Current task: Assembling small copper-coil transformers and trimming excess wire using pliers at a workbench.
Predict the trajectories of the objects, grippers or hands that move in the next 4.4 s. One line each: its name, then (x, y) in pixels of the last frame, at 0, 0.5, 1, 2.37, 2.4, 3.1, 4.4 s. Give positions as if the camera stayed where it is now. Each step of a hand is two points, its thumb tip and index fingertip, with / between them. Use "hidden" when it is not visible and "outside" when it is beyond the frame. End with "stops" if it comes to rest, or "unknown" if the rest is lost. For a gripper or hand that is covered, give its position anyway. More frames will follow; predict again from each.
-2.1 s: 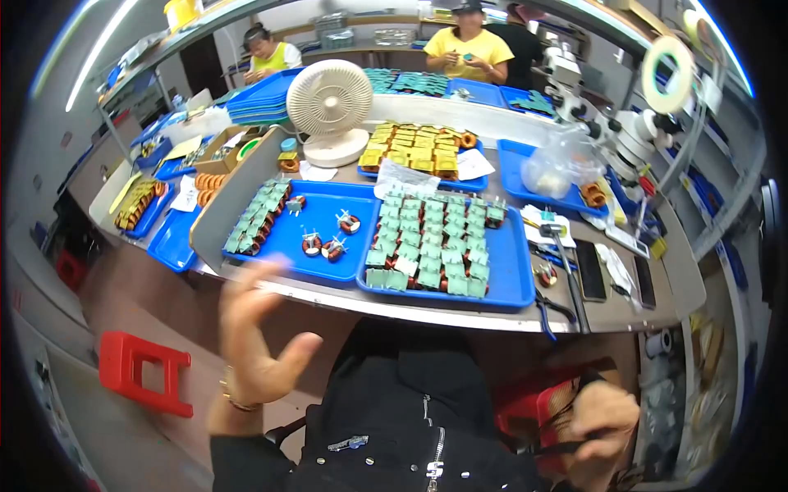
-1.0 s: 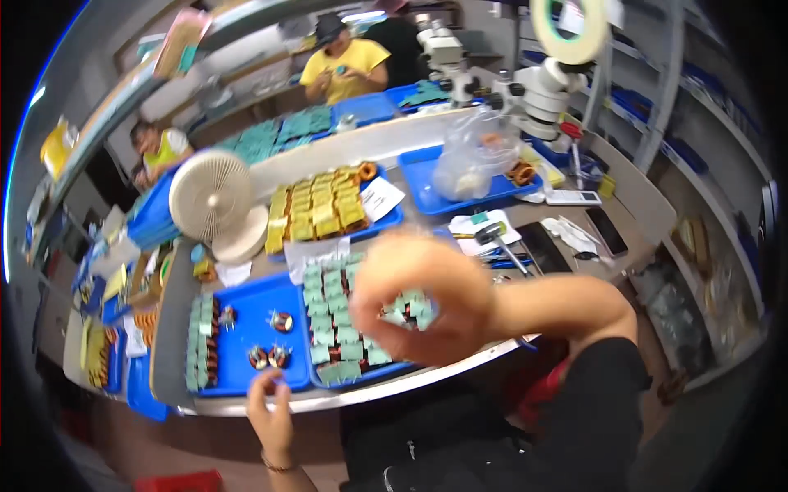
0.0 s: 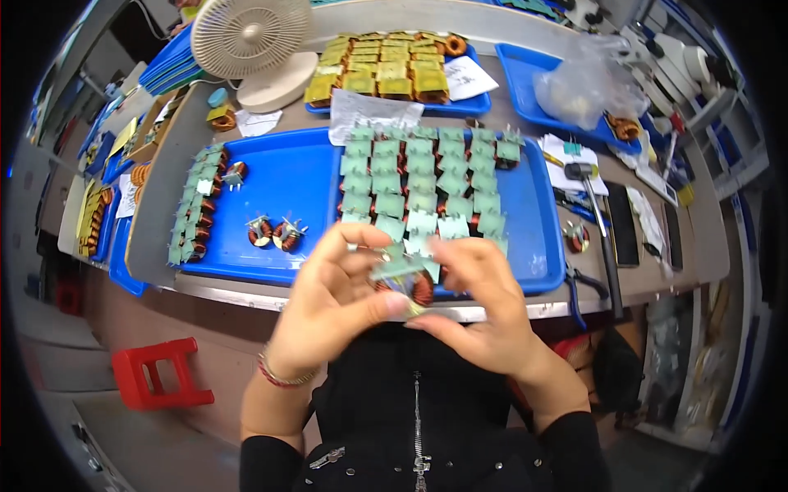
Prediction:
copper coil transformer with green base: (405, 280) (407, 267) (436, 342) (511, 171) stops
copper coil transformer with green base: (287, 235) (287, 235) (287, 235) (290, 237) (290, 237) (385, 300) (414, 291)
left hand: (400, 295)/(382, 235) (415, 290)/(401, 222) (407, 351)/(435, 308) (287, 258)/(280, 217) (288, 258)/(281, 216) (342, 310)/(377, 237) (371, 298)/(384, 232)
right hand: (423, 325)/(437, 254) (421, 283)/(422, 244) (433, 383)/(450, 313) (510, 188)/(521, 152) (508, 187)/(521, 148) (425, 335)/(445, 240) (423, 326)/(434, 255)

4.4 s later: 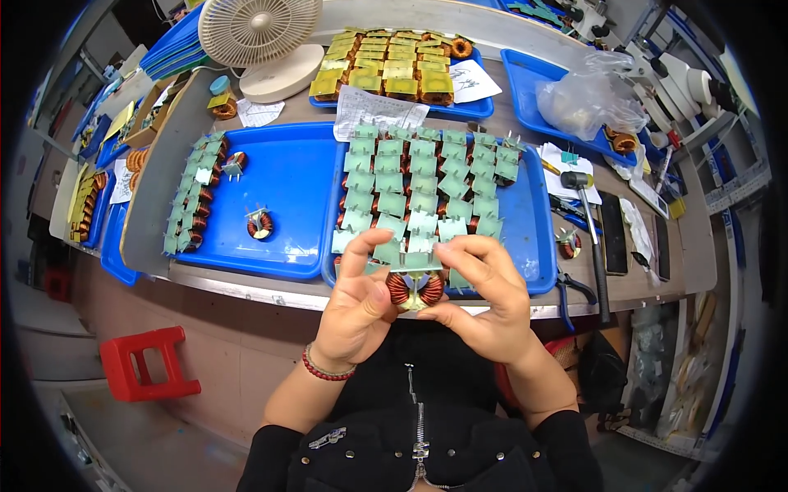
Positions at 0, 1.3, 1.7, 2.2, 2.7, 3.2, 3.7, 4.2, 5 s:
copper coil transformer with green base: (415, 284) (433, 291) (450, 295) (480, 287) (485, 296) (484, 297) (408, 280) (428, 270) (443, 321)
blue-handled pliers: (566, 285) (566, 285) (566, 285) (566, 285) (566, 285) (566, 285) (566, 285) (566, 285) (517, 311)
left hand: (375, 289)/(387, 226) (383, 254)/(434, 235) (421, 257)/(455, 260) (437, 233)/(486, 242) (434, 229)/(495, 242) (421, 226)/(497, 226) (358, 242)/(387, 243) (372, 228)/(400, 235) (429, 268)/(459, 280)
right hand: (421, 318)/(437, 250) (449, 332)/(485, 268) (531, 318)/(560, 274) (517, 329)/(558, 272) (463, 316)/(497, 262) (461, 325)/(521, 256) (578, 267)/(597, 239) (591, 273)/(596, 255) (533, 330)/(533, 294)

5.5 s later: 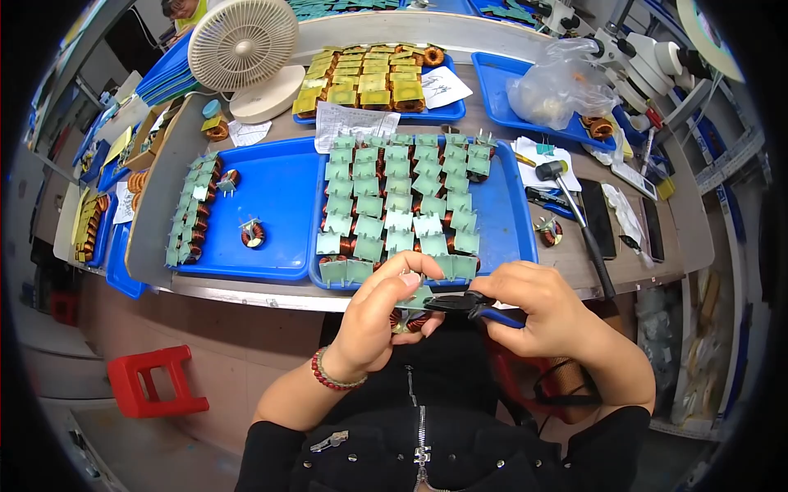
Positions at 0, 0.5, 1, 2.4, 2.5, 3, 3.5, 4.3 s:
copper coil transformer with green base: (410, 310) (425, 291) (417, 283) (449, 288) (447, 278) (483, 234) (488, 184) (478, 183)
copper coil transformer with green base: (252, 234) (252, 234) (252, 234) (252, 234) (252, 234) (252, 234) (252, 234) (287, 242)
blue-handled pliers: (470, 304) (473, 300) (468, 278) (564, 281) stops
left hand: (410, 273)/(437, 275) (424, 274)/(448, 277) (406, 249)/(434, 253) (397, 274)/(425, 238) (415, 297)/(418, 242) (417, 281)/(404, 223) (258, 240)/(236, 219) (260, 256)/(297, 198)
right hand: (495, 320)/(477, 291) (483, 326)/(467, 290) (501, 285)/(479, 261) (437, 317)/(457, 257) (438, 312)/(458, 250) (482, 260)/(501, 223) (485, 203)/(498, 187) (493, 204)/(495, 179)

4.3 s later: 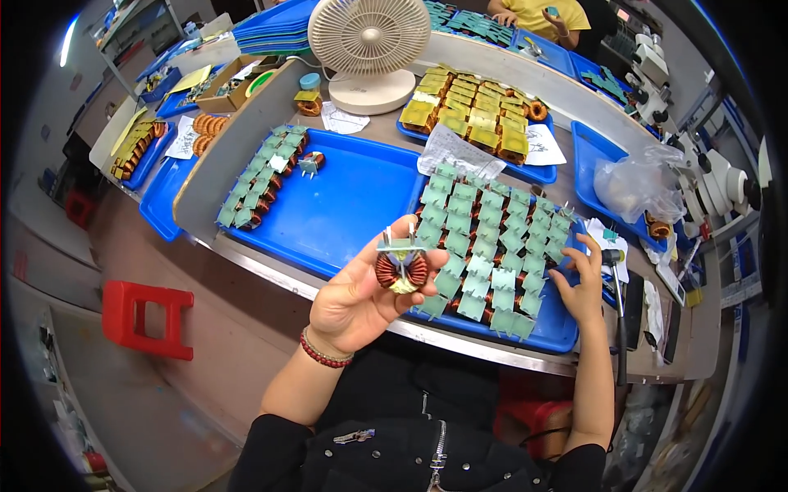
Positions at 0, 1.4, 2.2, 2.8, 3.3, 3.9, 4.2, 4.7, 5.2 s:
copper coil transformer with green base: (401, 264) (486, 310) (480, 317) (496, 318) (535, 334) (518, 328) (507, 316) (510, 328) (533, 349)
blue-handled pliers: (594, 361) (594, 361) (583, 359) (576, 358) (544, 374) (525, 353) (546, 354) (598, 357) (610, 352)
left hand: (366, 268)/(410, 218) (479, 330)/(486, 270) (459, 268)/(497, 277) (477, 267)/(511, 280) (510, 302)/(529, 295) (501, 293)/(506, 302) (481, 268)/(504, 286) (481, 253)/(533, 283) (511, 276)/(547, 308)
right hand: (555, 273)/(566, 252) (479, 327)/(499, 287) (589, 328)/(609, 303) (580, 363)/(597, 337) (545, 389)/(567, 364) (529, 372)/(544, 347) (539, 377)/(560, 340) (590, 365)/(609, 352) (513, 376)/(562, 332)

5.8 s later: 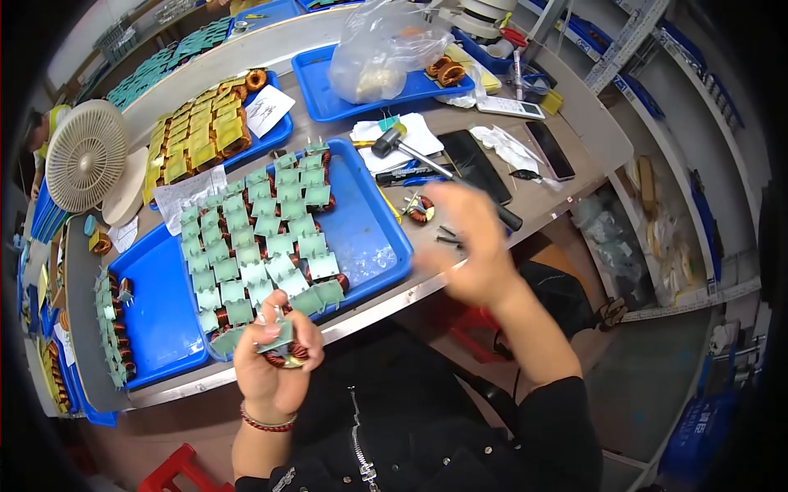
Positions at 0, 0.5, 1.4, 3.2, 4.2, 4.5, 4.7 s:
copper coil transformer with green base: (283, 346) (288, 336) (297, 373) (269, 340) (303, 307) stops
blue-handled pliers: (452, 239) (484, 250) (381, 334) (415, 251) (461, 241) stops
left hand: (269, 322)/(285, 294) (276, 302)/(298, 288) (303, 338)/(316, 317) (255, 296)/(284, 277) (213, 259)/(300, 217) (314, 331)/(278, 254) (330, 329)/(271, 264)
right hand: (425, 260)/(435, 200) (484, 269)/(488, 236) (410, 341)/(373, 320) (426, 270)/(415, 237) (335, 314)/(320, 264) (344, 309)/(324, 276) (344, 321)/(332, 279)

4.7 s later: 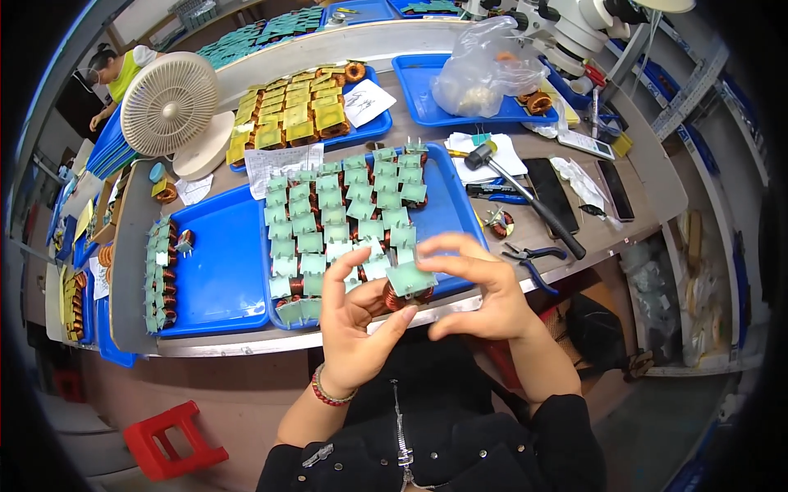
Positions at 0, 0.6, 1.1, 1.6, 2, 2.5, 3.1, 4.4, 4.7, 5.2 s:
copper coil transformer with green base: (408, 285) (434, 213) (418, 212) stops
copper coil transformer with green base: (185, 242) (185, 242) (204, 246) (313, 313) (332, 325) (337, 322) (331, 317) (441, 280) (448, 228) (440, 227)
left hand: (414, 316)/(370, 247) (239, 269)/(216, 242) (214, 256)/(201, 242) (320, 331)/(302, 272) (321, 334)/(312, 298) (324, 334)/(312, 298) (312, 332)/(331, 270) (406, 328)/(384, 264) (275, 310)/(240, 278) (181, 301)/(154, 293)
right hand: (426, 311)/(428, 270) (448, 228)/(450, 212) (466, 230)/(471, 191) (336, 332)/(319, 292) (351, 358)/(343, 295) (352, 351)/(349, 298) (359, 329)/(349, 286) (439, 300)/(439, 256) (455, 242)/(454, 208) (463, 247)/(463, 191)

